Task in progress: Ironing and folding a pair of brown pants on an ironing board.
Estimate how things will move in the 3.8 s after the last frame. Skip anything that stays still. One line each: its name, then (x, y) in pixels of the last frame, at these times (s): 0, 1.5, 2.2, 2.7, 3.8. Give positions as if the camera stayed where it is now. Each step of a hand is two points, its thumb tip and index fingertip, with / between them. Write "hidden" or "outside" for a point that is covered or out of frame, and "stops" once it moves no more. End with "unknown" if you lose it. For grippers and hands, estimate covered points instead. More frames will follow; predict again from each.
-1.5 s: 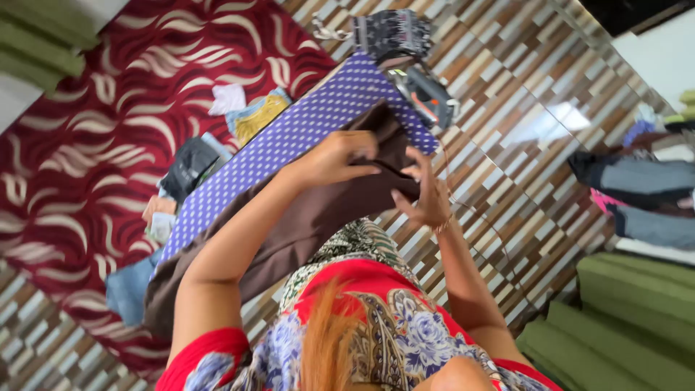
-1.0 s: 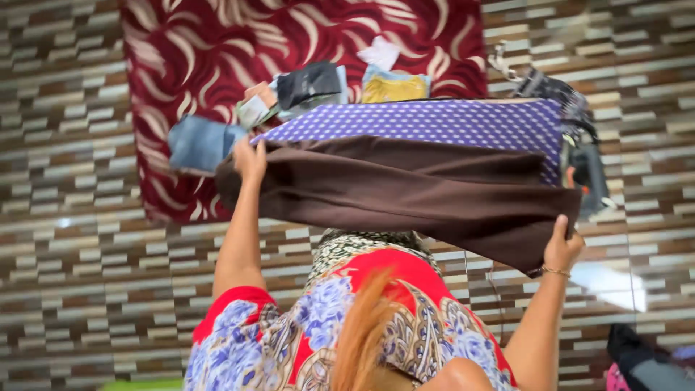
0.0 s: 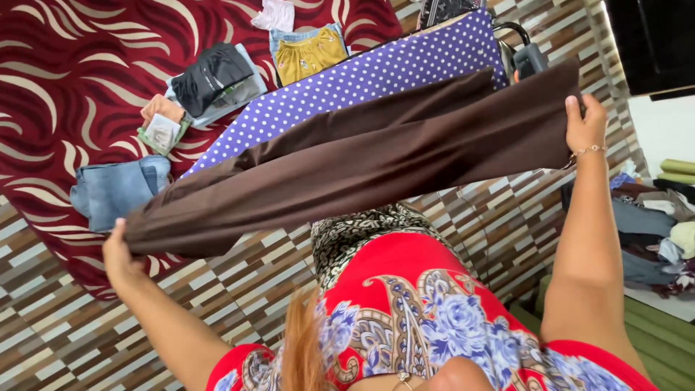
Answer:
brown pants: (358, 163) (314, 172) (312, 156) (342, 143) (322, 156)
left hand: (122, 215)/(135, 214) (214, 207)/(189, 204) (234, 205)/(245, 217) (191, 228)/(203, 222) (229, 216)/(236, 208)
right hand: (567, 94)/(573, 106) (456, 141)/(464, 145) (457, 139)/(457, 146) (524, 68)/(505, 50) (463, 124)/(474, 134)

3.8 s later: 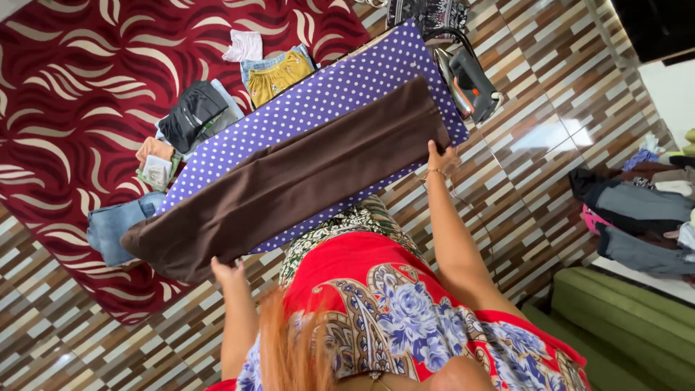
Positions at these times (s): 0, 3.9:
brown pants: (293, 182) (369, 110)
left hand: (207, 250)/(215, 241) (164, 258)/(164, 252)

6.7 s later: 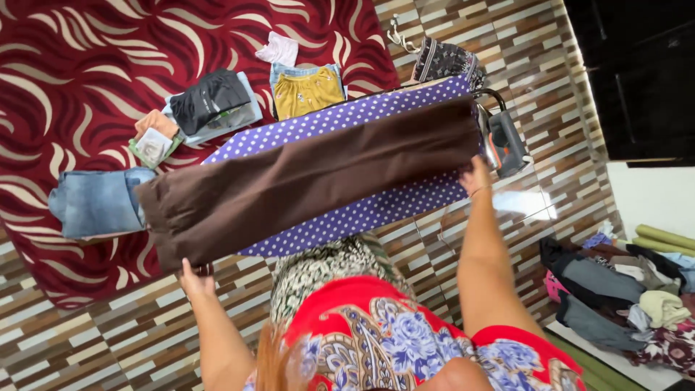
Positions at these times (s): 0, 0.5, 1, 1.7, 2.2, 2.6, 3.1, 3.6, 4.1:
brown pants: (320, 176) (322, 197) (327, 190) (303, 191) (306, 193) (311, 195) (307, 196) (312, 194) (295, 198)
left hand: (174, 252)/(171, 248) (159, 258)/(164, 260) (168, 266)/(171, 266) (207, 193)/(197, 170) (166, 200)/(160, 187) (137, 213)/(135, 208) (134, 227)/(128, 216) (132, 233)/(123, 225) (81, 232)/(79, 230)
right hand: (475, 154)/(472, 154) (483, 164)/(487, 172) (371, 159)/(367, 139) (326, 160)/(323, 148) (358, 157)/(355, 144) (378, 150)/(376, 142) (396, 146)/(392, 141) (392, 150)/(389, 141) (423, 135)/(422, 136)

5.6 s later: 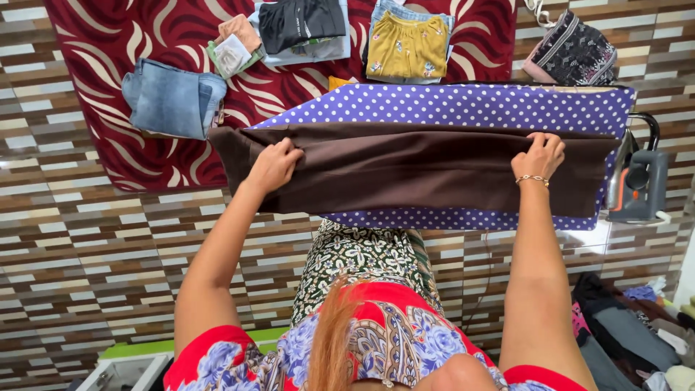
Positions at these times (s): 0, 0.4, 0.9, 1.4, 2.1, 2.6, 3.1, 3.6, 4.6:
brown pants: (413, 169) (418, 170) (415, 177) (415, 175) (421, 177) (425, 175) (398, 167) (367, 172) (426, 180)
left hand: (295, 164)/(301, 157) (297, 171)/(304, 161) (287, 141)/(282, 137) (290, 169)/(290, 156) (277, 138)/(271, 135) (267, 114)/(262, 111) (398, 219)/(418, 203) (360, 214)/(360, 205) (256, 184)/(270, 173)
right hand: (527, 153)/(530, 139) (523, 153)/(532, 138) (523, 153)/(527, 141) (522, 149)/(527, 140) (521, 144)/(526, 136) (533, 149)/(546, 136) (502, 209)/(520, 216) (500, 200)/(513, 210) (645, 193)/(623, 180)

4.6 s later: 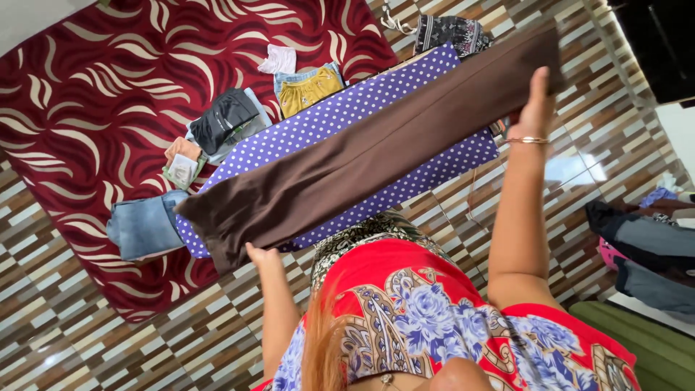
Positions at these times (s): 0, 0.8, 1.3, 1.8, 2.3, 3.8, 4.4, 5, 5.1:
brown pants: (369, 157) (322, 139) (352, 157) (334, 181) (327, 186) (360, 151) (341, 179) (326, 189) (327, 190)
left hand: (238, 233)/(249, 220) (146, 250)/(154, 244) (189, 232)/(193, 224) (167, 280)/(163, 288) (377, 155)/(381, 134) (404, 163)/(405, 142) (314, 174)/(307, 166) (338, 189)/(335, 180) (321, 184)/(315, 168)
right hand: (542, 68)/(531, 71) (528, 71)/(512, 65) (512, 131)/(501, 131) (484, 131)/(480, 147) (448, 162)/(445, 167) (412, 138)/(417, 121) (398, 147)/(398, 121) (405, 145)/(395, 134) (416, 132)/(411, 130)

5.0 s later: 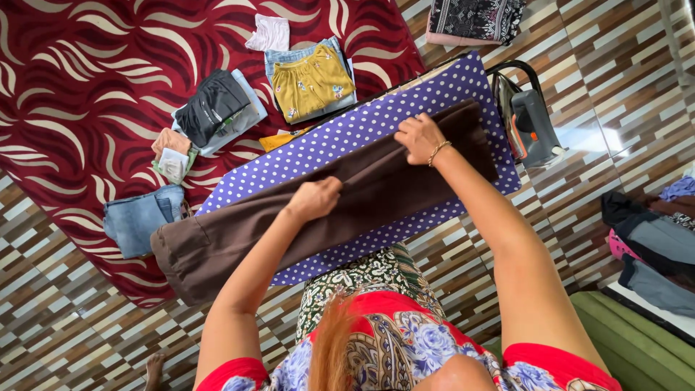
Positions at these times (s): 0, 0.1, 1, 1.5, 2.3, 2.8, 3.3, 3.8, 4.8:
gray and orange clothes iron: (529, 125) (529, 125) (529, 125) (529, 125) (529, 125) (529, 125) (529, 125) (474, 130) (424, 136)
left hand: (339, 197)/(336, 188) (321, 191)/(315, 174) (236, 218)/(232, 212) (235, 207)/(223, 190) (306, 255)/(330, 231) (375, 215)/(376, 184) (368, 227)/(380, 207) (357, 230)/(361, 206) (351, 238)/(356, 208)
right hand: (409, 151)/(399, 139) (421, 137)/(417, 134) (463, 118)/(457, 111) (461, 100)/(478, 83) (465, 120)/(481, 116) (418, 151)/(430, 122) (455, 109)/(476, 93) (445, 128)/(459, 130) (407, 119)/(426, 114)

